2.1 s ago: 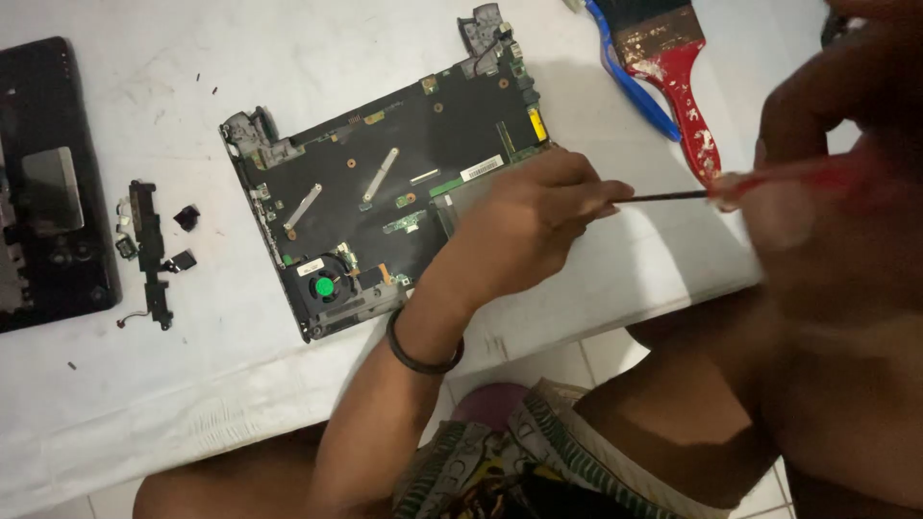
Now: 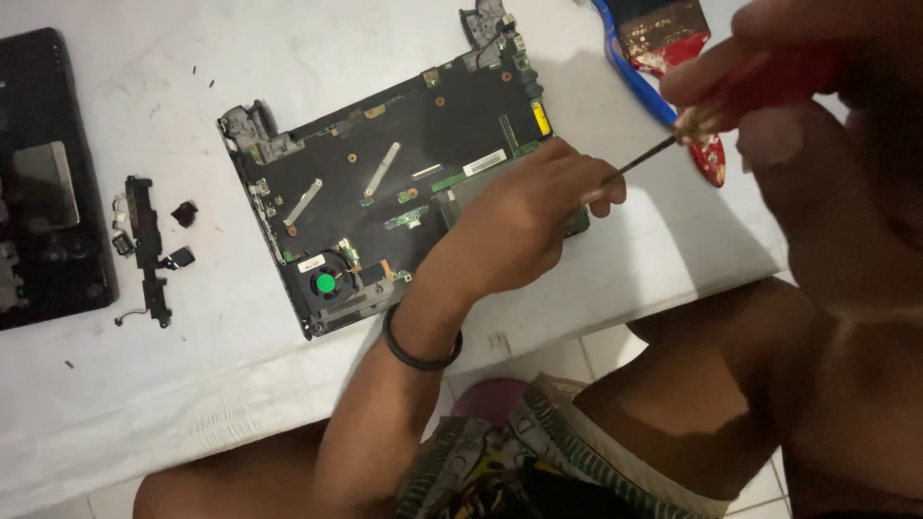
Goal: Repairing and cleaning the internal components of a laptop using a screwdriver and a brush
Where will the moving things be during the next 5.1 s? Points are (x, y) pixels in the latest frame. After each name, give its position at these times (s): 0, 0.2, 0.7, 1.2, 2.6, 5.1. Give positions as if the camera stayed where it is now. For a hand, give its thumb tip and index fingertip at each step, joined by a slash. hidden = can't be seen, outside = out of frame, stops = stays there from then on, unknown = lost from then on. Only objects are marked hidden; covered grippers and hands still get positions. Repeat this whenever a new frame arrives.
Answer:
red-handled screwdriver: (695, 127) (690, 141) (715, 154) (690, 164) (741, 160) hidden
left hand: (550, 208)/(612, 209) (544, 204)/(608, 213) (539, 212)/(608, 218) (626, 210)/(625, 188) (594, 196)/(627, 196) (609, 205)/(624, 204)
right hand: (777, 115)/(753, 35) (744, 130)/(769, 40) (748, 132)/(688, 114) (681, 158)/(709, 123) (646, 108)/(687, 151) unknown

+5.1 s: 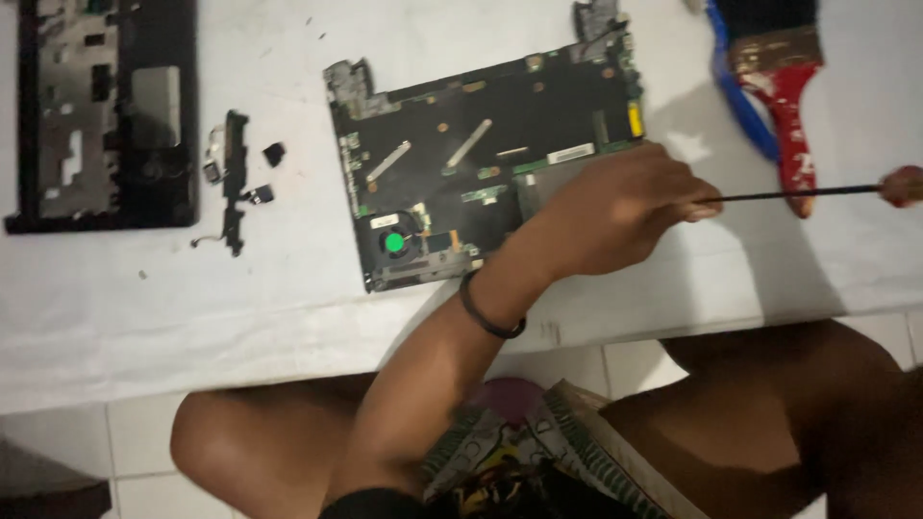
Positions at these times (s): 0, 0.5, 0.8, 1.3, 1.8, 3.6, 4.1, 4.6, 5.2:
red-handled screwdriver: hidden (835, 195) (890, 158) outside (846, 138) hidden hidden hidden hidden
black cooling fan with green sticker: (394, 242) (394, 242) (394, 242) (394, 242) hidden (411, 233) (401, 225) (401, 239) (413, 246)
left hand: (704, 207)/(715, 210) (710, 213)/(715, 212) (680, 155)/(683, 143) (583, 60)/(580, 31) (425, 201)/(419, 183) (410, 202)/(360, 151) (430, 203)/(408, 179) (421, 212)/(405, 198) (414, 212)/(401, 203)

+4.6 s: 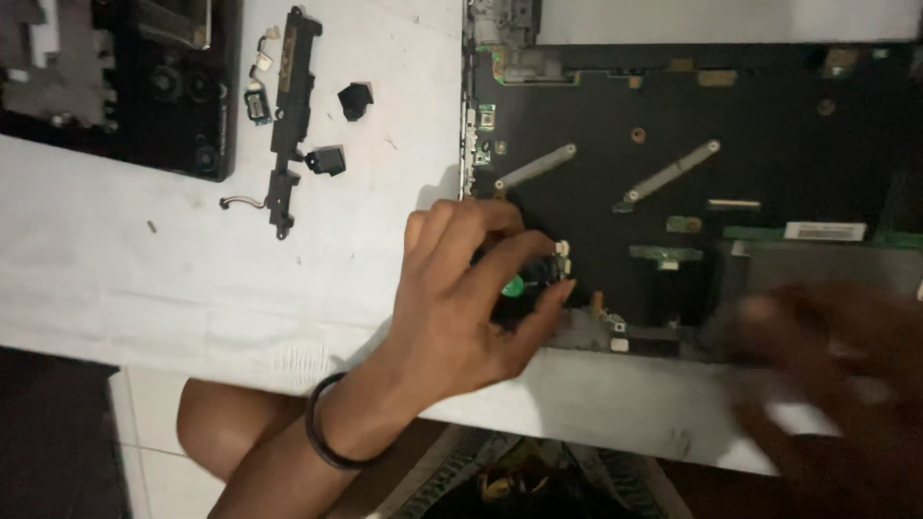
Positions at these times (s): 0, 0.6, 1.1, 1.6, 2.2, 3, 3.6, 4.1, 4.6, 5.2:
left hand: (569, 279)/(548, 250) (556, 274)/(538, 252) (557, 271)/(545, 252) (554, 267)/(543, 253) (555, 269)/(545, 252) (557, 267)/(545, 252) (557, 267)/(552, 249) (558, 267)/(553, 249) (557, 265)/(554, 249) (546, 245)/(550, 240)
right hand: (743, 401)/(747, 307) (619, 382)/(623, 296) (619, 382)/(625, 292) (618, 385)/(622, 293) (617, 380)/(625, 293) (621, 385)/(624, 294) (620, 382)/(624, 293) (615, 381)/(623, 291) stops

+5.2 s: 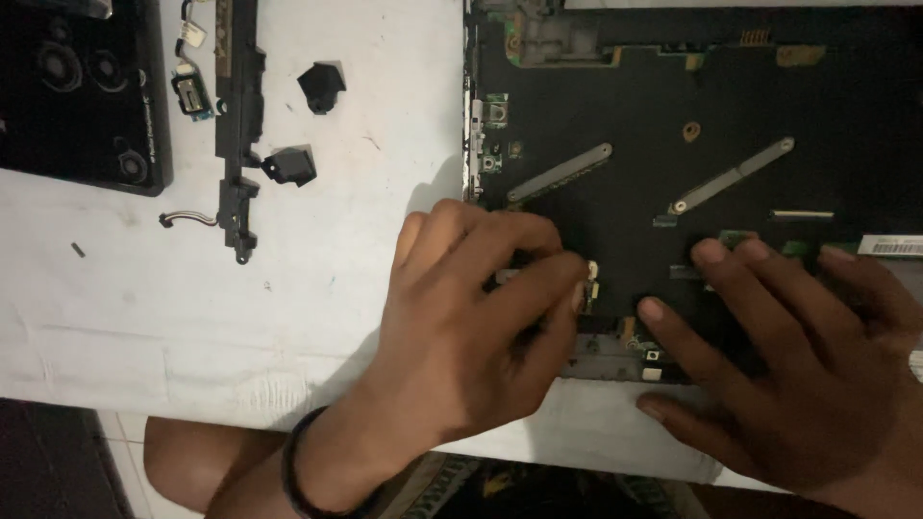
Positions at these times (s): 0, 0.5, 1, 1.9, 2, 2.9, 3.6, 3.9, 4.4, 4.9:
black cooling fan with green sticker: (528, 314) (528, 315) (533, 315) (526, 311) (524, 311) (521, 309) (506, 310) (517, 320) stops
left hand: (577, 277)/(583, 270) (581, 287)/(582, 280) (586, 292)/(585, 272) (578, 308)/(584, 290) (577, 306)/(587, 287) (574, 312)/(594, 288) (556, 313)/(566, 271) (513, 269)/(491, 210) (482, 221)/(475, 196) (482, 220)/(468, 191)
right hand: (641, 402)/(650, 308) (642, 404)/(650, 308) (643, 404)/(651, 309) (643, 396)/(648, 302) (637, 397)/(642, 305) (638, 397)/(638, 304) outside outside outside outside

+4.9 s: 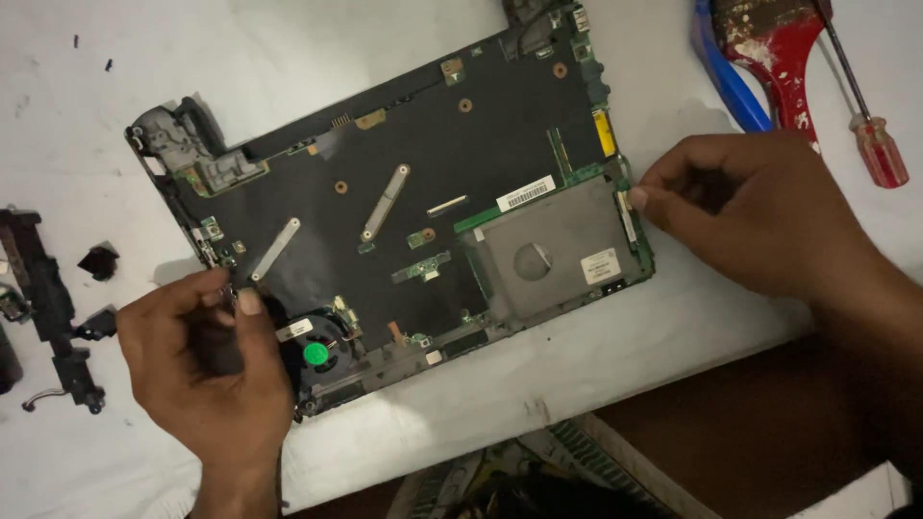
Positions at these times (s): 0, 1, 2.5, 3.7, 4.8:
left hand: (240, 293)/(221, 277) (242, 289)/(221, 279) (587, 199)/(623, 189) (598, 174)/(628, 188) (589, 177)/(631, 187)

